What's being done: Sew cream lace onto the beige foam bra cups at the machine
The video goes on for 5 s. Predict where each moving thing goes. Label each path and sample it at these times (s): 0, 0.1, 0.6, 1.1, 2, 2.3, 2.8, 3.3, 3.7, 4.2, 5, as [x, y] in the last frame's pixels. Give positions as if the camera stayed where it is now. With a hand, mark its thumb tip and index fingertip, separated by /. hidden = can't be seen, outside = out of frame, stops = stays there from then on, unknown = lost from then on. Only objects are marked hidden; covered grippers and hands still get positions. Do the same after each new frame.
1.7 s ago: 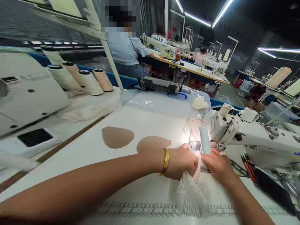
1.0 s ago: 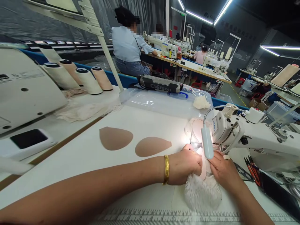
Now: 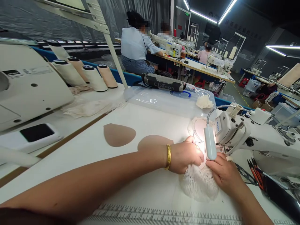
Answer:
lace-covered foam bra cup: [200, 175] [200, 175] [201, 167] [203, 163] [205, 160] [206, 161] [204, 158] [205, 159] [205, 160] [205, 159] [201, 153]
left hand: [184, 164]/[188, 168] [183, 164]/[187, 168] [186, 160]/[194, 163] [185, 157]/[195, 161] [187, 178]/[193, 169] [188, 160]/[195, 165] [190, 152]/[195, 158] [191, 152]/[195, 157] [193, 153]/[197, 157] [190, 154]/[200, 157] [197, 168]/[191, 169]
right hand: [214, 165]/[205, 166] [213, 166]/[207, 170] [219, 162]/[210, 161] [219, 158]/[213, 154] [222, 159]/[216, 163] [217, 164]/[211, 165] [213, 158]/[208, 153] [216, 158]/[213, 156] [218, 156]/[216, 155] [218, 158]/[216, 159] [210, 168]/[205, 170]

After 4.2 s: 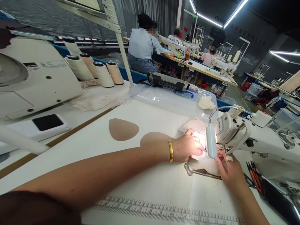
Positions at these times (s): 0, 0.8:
lace-covered foam bra cup: [204, 159] [201, 152]
left hand: [190, 154]/[199, 157] [197, 167]/[191, 168]
right hand: [218, 158]/[216, 160] [209, 168]/[204, 170]

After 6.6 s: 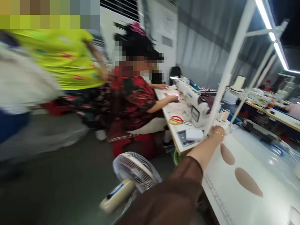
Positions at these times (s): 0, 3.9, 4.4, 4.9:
cream lace piece: hidden hidden [252, 191] outside

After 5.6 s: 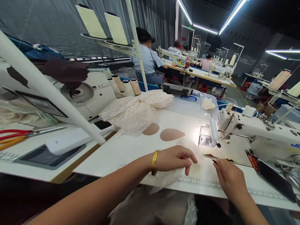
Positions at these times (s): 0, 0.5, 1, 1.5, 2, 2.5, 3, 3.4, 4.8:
beige foam bra cup: [172, 134] [172, 134] [172, 134] [176, 129] [199, 151] [199, 158] [202, 148] [203, 147] [205, 136]
cream lace piece: [180, 172] [189, 162] [194, 163] [196, 154] [200, 158] [197, 166] [201, 151] [202, 149] [205, 137]
black scissors: [213, 158] [244, 163] stops
left hand: [191, 164]/[196, 165] [188, 149]/[191, 148] [199, 150]/[190, 161] [174, 132]/[174, 133] [197, 148]/[192, 149] [195, 160]/[193, 155] [197, 149]/[198, 152] [198, 148]/[196, 152] [204, 143]/[205, 146]
right hand: [217, 165]/[216, 166] [195, 161]/[195, 154] [205, 148]/[205, 156] [206, 143]/[206, 149] [212, 141]/[204, 147] [209, 154]/[205, 154] [208, 148]/[202, 149] [212, 150]/[206, 149] [214, 149]/[208, 147]

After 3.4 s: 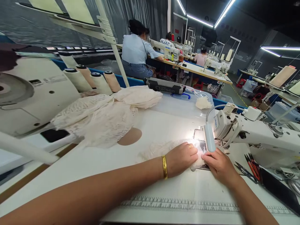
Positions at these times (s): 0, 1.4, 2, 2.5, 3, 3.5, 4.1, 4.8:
beige foam bra cup: [198, 156] [200, 141] [200, 139] [199, 136] [187, 184] [190, 200] [196, 195] [201, 178]
cream lace piece: [197, 159] [200, 143] [201, 141] [199, 135] [189, 172] [191, 185] [195, 182] [199, 174]
left hand: [192, 158]/[190, 163] [199, 151]/[200, 154] [198, 148]/[200, 153] [196, 143]/[198, 146] [192, 180]/[194, 174] [191, 175]/[198, 170] [200, 169]/[201, 171] [205, 175]/[209, 170]
right hand: [208, 160]/[201, 159] [211, 158]/[204, 156] [211, 158]/[204, 158] [210, 156]/[205, 156] [196, 186]/[199, 171] [207, 184]/[214, 158] [207, 183]/[214, 161] [206, 187]/[214, 160]

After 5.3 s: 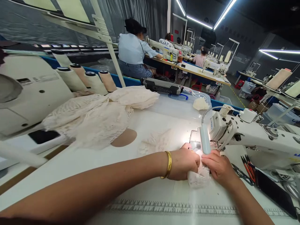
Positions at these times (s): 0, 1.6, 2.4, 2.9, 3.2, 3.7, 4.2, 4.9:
beige foam bra cup: [199, 170] [198, 163] [200, 158] [197, 157] [199, 159] [200, 162] [200, 157] [200, 157]
cream lace piece: [198, 177] [198, 168] [200, 161] [197, 159] [199, 161] [205, 162] [201, 159] [201, 158]
right hand: [209, 161]/[198, 161] [213, 165]/[207, 171] [215, 156]/[209, 152] [203, 163]/[200, 159] [205, 162]/[205, 156] [219, 157]/[210, 161] [207, 157]/[203, 157] [209, 158]/[204, 151]

